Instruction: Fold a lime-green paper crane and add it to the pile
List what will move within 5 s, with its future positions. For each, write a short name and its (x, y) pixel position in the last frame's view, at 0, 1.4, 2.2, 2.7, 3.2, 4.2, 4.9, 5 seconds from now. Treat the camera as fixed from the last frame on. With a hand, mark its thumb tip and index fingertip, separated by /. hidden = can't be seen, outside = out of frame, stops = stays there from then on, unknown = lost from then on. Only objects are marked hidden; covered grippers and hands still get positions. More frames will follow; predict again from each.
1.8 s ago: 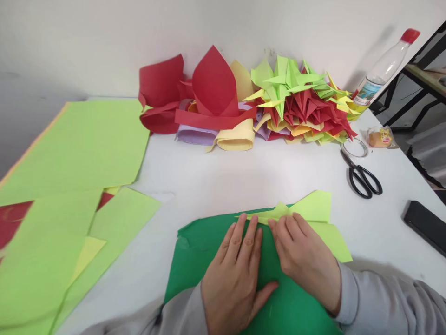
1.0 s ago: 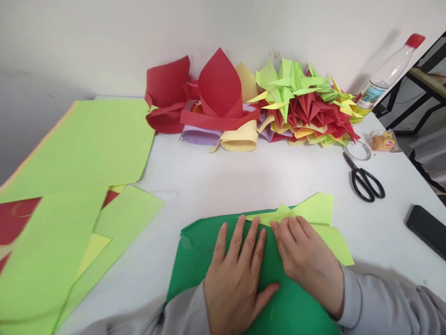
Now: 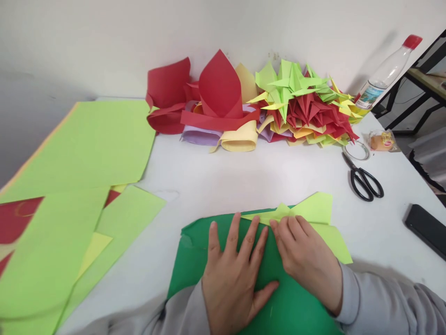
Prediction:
left hand: (277, 275)/(268, 229) (276, 271)/(264, 225) (275, 269)/(272, 223) (275, 269)/(272, 226) (277, 273)/(263, 228) (274, 268)/(271, 229) stops
right hand: (283, 243)/(270, 221) (279, 243)/(270, 221) (287, 245)/(277, 228) (280, 242)/(273, 232) (278, 246)/(273, 236) (279, 247)/(271, 233) stops

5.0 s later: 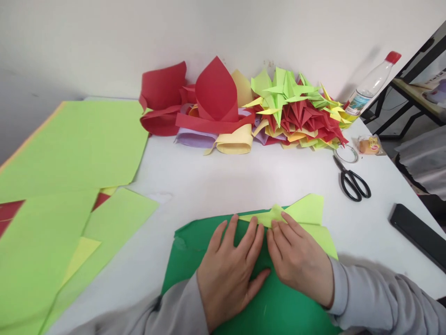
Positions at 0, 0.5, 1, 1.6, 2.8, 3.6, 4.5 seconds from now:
left hand: (268, 266)/(265, 227) (272, 267)/(274, 229) (279, 267)/(274, 227) (278, 269)/(273, 227) (285, 266)/(281, 224) (284, 261)/(281, 223) (285, 260)/(281, 224)
right hand: (272, 249)/(265, 232) (272, 251)/(266, 231) (289, 228)/(286, 226) (281, 230)/(283, 235) (284, 238)/(284, 222) (298, 254)/(300, 219) (297, 236)/(294, 224)

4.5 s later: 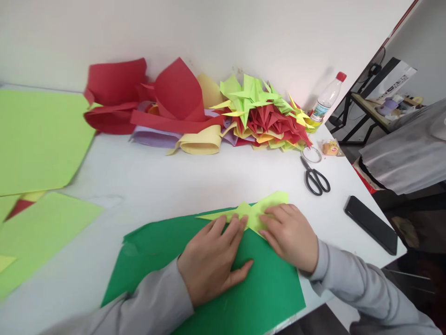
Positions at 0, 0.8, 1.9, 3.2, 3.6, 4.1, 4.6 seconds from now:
lime-green folded paper crane: (254, 214) (246, 215) (267, 212) (271, 201) (275, 201) (273, 201) (273, 194)
left hand: (249, 256)/(247, 221) (240, 218)/(239, 213) (246, 213)/(247, 216) (270, 243)/(272, 234) (268, 238)/(263, 241) (268, 234)/(257, 249) (266, 232)/(250, 250)
right hand: (260, 230)/(259, 220) (244, 225)/(252, 222) (272, 234)/(338, 188) (255, 229)/(251, 219) (255, 229)/(252, 224) (255, 227)/(251, 231) (259, 217)/(255, 225)

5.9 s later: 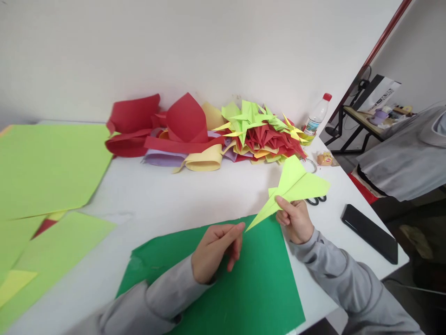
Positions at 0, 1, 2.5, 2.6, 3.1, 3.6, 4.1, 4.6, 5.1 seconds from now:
lime-green folded paper crane: (288, 191) (268, 208) (255, 219) (255, 218) (253, 218) (245, 222) (251, 218) (244, 222) (242, 223)
left hand: (245, 223)/(235, 255) (260, 244)/(254, 254) (232, 232)/(236, 226) (234, 233)/(236, 227) (233, 238)/(235, 245) (231, 226)/(239, 222) (233, 228)/(238, 234) (232, 226)/(235, 239) (233, 226)/(237, 233)
right hand: (277, 195)/(288, 218) (252, 233)/(252, 244) (244, 248)/(239, 234) (245, 241)/(242, 233) (245, 236)/(245, 237) (244, 225)/(252, 225) (266, 220)/(263, 221) (238, 227)/(234, 209) (246, 226)/(236, 218)

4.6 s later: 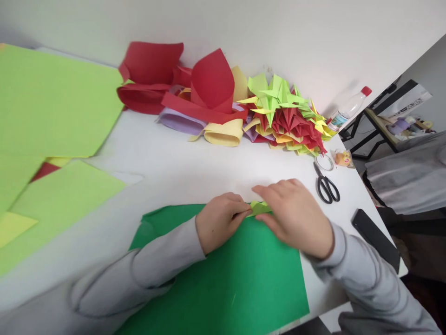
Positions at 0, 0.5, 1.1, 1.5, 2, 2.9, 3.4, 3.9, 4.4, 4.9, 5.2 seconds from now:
left hand: (249, 209)/(248, 223) (249, 209)/(251, 217) (244, 209)/(246, 205) (248, 213)/(252, 215) (260, 245)/(254, 221) (258, 242)/(256, 214) (261, 244)/(257, 214) (232, 209)/(235, 209) (221, 209)/(219, 214) (221, 204)/(217, 213) (216, 205)/(211, 215)
right hand: (258, 212)/(255, 192) (260, 211)/(250, 201) (259, 212)/(256, 201) (258, 214)/(258, 202) (257, 214)/(259, 204) stops

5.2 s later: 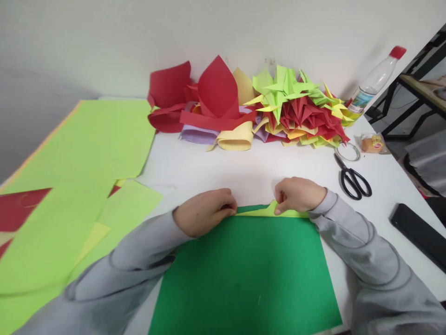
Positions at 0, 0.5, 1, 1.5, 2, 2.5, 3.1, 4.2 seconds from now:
lime-green folded paper crane: (275, 210) (274, 211) (273, 211) (270, 212) (261, 191) (256, 225) (239, 247) (241, 248)
left hand: (235, 209)/(232, 218) (230, 213)/(227, 219) (252, 224)/(250, 215) (251, 219)/(250, 219) (230, 187)/(208, 151) (251, 202)/(239, 203) (264, 210)/(260, 219) (266, 212)/(267, 216)
right hand: (276, 215)/(280, 205) (276, 215)/(280, 205) (276, 215)/(274, 202) (274, 211)/(269, 207) (258, 196)/(258, 195) (231, 218)/(259, 215) (249, 194)/(264, 202) (260, 183)/(258, 189)

